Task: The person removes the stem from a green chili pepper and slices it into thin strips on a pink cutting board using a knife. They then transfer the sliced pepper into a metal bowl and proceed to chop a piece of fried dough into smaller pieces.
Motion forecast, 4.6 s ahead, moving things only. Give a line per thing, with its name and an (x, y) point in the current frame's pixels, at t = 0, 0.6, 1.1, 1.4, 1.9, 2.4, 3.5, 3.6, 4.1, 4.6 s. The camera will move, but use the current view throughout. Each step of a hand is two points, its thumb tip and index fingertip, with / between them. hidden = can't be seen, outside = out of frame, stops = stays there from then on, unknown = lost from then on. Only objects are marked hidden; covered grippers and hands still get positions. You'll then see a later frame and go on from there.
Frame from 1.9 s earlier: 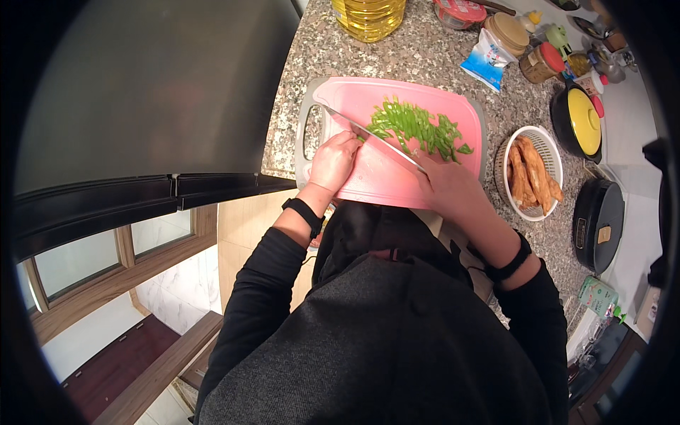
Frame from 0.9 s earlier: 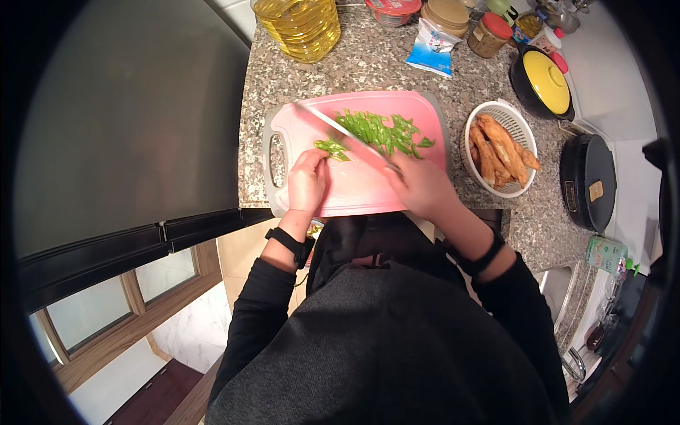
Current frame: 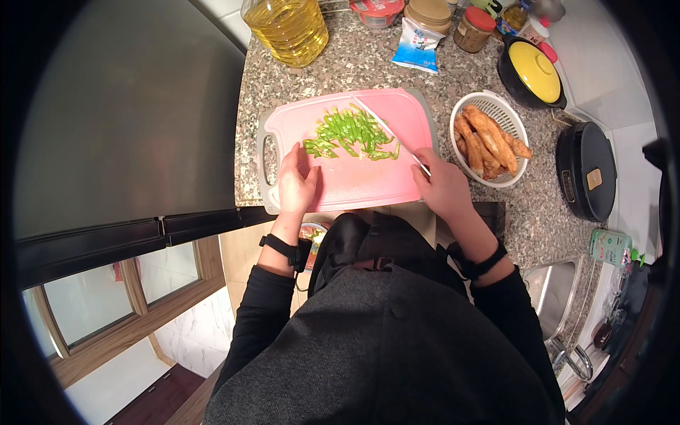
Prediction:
cleaver with wooden handle: (391, 135) (427, 149) (528, 151) (553, 189) (433, 148) (410, 120) (427, 157) (427, 157) hidden hidden
left hand: (316, 167)/(298, 144) (323, 151)/(310, 128) (424, 139)/(434, 114) (467, 140)/(482, 108) (320, 171)/(314, 146) (293, 226)/(288, 207) (391, 289)/(411, 287) (399, 313)/(419, 314) (450, 417)/(457, 418) (448, 406)/(452, 408)
right hand: (414, 167)/(419, 154) (444, 193)/(449, 181) (514, 216)/(519, 205) (528, 243)/(533, 235) (433, 205)/(437, 174) (409, 162)/(406, 142) (433, 386)/(435, 385) (423, 404)/(418, 402) outside outside

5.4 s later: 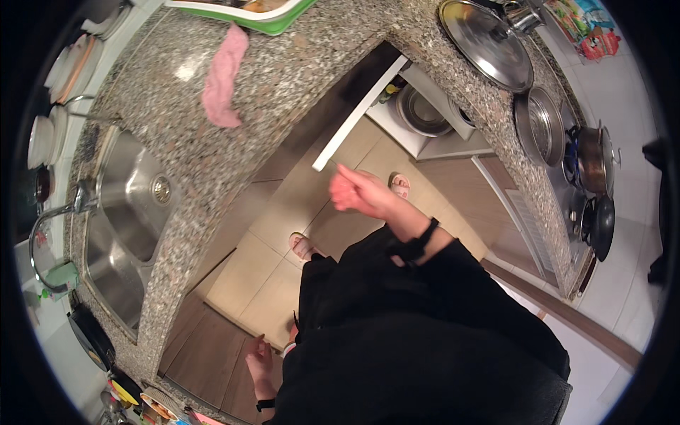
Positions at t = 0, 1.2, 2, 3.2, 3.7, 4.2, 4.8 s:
large stainless steel bowl: hidden hidden hidden (480, 199) (278, 194) (128, 310) (106, 283)
brown cabinet door with silver edge: (351, 112) (351, 112) (351, 112) (378, 128) (398, 111) (398, 111) hidden
chrome faucet lever: (71, 222) (71, 222) (71, 222) (71, 222) (71, 222) (71, 222) (85, 185)
left hand: (267, 345)/(262, 336) (326, 317)/(323, 313) (323, 302)/(318, 296) (360, 205)/(354, 179) (244, 266)/(220, 248) (155, 345)/(155, 333) (122, 314)/(123, 307)
right hand: (342, 166)/(333, 188) (437, 132)/(437, 135) (439, 122)/(439, 122) (510, 243)/(506, 231) (364, 215)/(354, 189) (131, 268)/(129, 249) (103, 206)/(108, 185)

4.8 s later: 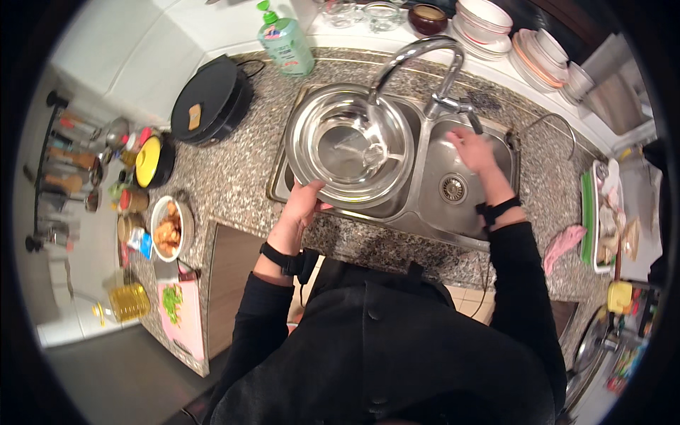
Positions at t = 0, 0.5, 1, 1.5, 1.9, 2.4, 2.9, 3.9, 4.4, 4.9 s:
large stainless steel bowl: (350, 146) (368, 138) (385, 130) (360, 121) (351, 116) (358, 148) (353, 145) (357, 131) (377, 141) (377, 149)
left hand: (319, 179)/(323, 174) (355, 160)/(353, 124) (352, 164)/(356, 146) (359, 172)/(354, 162) (337, 156)/(339, 145) (326, 181)/(331, 174) (320, 177)/(325, 171) (321, 147)/(325, 146) (338, 158)/(340, 152) (328, 155)/(328, 146)
right hand: (446, 137)/(456, 131) (400, 164)/(405, 156) (419, 156)/(423, 149) (397, 148)/(401, 140) (378, 158)/(390, 153) (337, 184)/(334, 184) (338, 178)/(337, 175) (393, 162)/(397, 162) (404, 171)/(409, 167) (406, 185)/(411, 179)

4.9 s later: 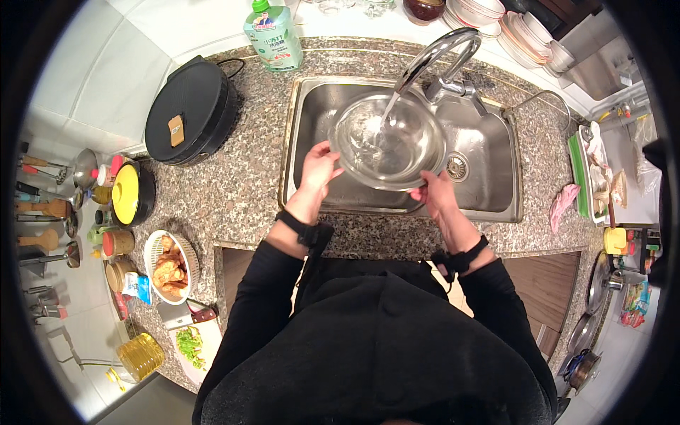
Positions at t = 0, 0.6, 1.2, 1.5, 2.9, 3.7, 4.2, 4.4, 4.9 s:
large stainless steel bowl: (388, 139) (364, 108) (342, 109) (332, 97) (402, 189) (539, 170) (524, 167) (510, 182) (455, 194)
left hand: (337, 152)/(334, 142) (344, 147)/(350, 146) (302, 144)/(294, 113) (287, 139)/(278, 100) (318, 219)/(338, 182) (377, 94)/(382, 97) (426, 167)/(418, 127) (447, 167)/(448, 123) (388, 184)/(395, 152)
right hand: (423, 171)/(424, 165) (397, 141)/(402, 128) (391, 152)/(385, 151) (395, 120)/(383, 117) (440, 189)/(439, 144) (558, 203)/(560, 195) (546, 194)/(553, 177) (537, 185)/(543, 162) (488, 129)/(486, 108)

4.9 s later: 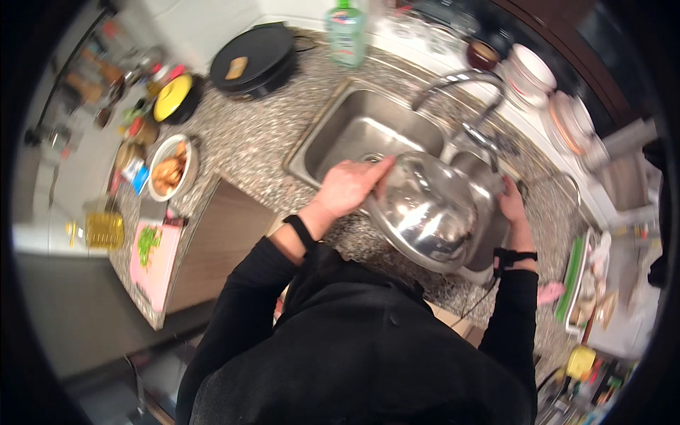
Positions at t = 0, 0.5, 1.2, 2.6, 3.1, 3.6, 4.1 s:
large stainless steel bowl: (423, 210) (426, 200) (431, 193) (200, 150) (208, 138) (198, 141) (198, 141)
white colander of fried dough sticks: (171, 167) (171, 167) (171, 167) (152, 161) stops
left hand: (372, 182)/(389, 156) (374, 181)/(383, 150) (354, 175)/(357, 135) (164, 172)/(174, 170) (179, 287)/(181, 288) (167, 264)/(145, 266) (164, 258)/(141, 260)
right hand: (499, 194)/(505, 175) (479, 217)/(490, 179) (494, 208)/(502, 181) (245, 161)/(244, 175) (244, 145)/(245, 155) (186, 222)/(180, 207) (179, 215)/(172, 204)

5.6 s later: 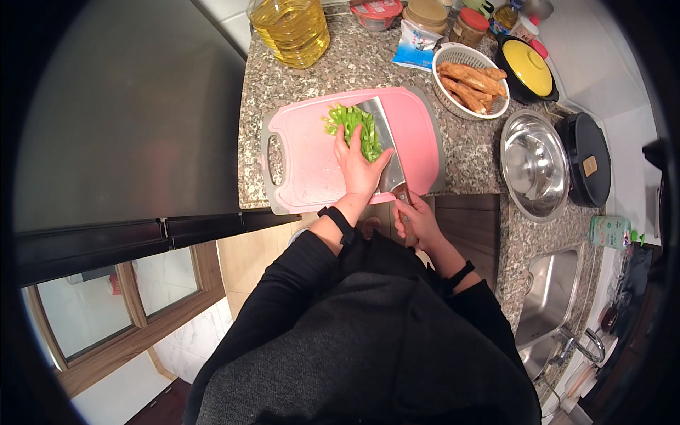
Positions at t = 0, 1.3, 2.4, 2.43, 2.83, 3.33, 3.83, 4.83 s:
cleaver with wooden handle: (382, 149) (567, 177) (430, 154) (431, 154) (402, 149) (390, 158) (559, 185) (584, 202)
sliced green chili pepper: (354, 127) (532, 148) (526, 161) stops
left hand: (391, 153)/(359, 125) (546, 177)/(538, 146) (360, 147)/(344, 121) (359, 148)/(340, 123) (370, 148)/(337, 129) (386, 144)/(352, 124) (545, 167)/(537, 129) (462, 92)/(473, 68)
right hand: (397, 202)/(394, 200) (548, 223)/(549, 215) (451, 206)/(445, 196) (451, 205)/(444, 197) (428, 193)/(420, 190) (417, 207)/(408, 202) (537, 246)/(545, 229) (565, 258)/(567, 243)

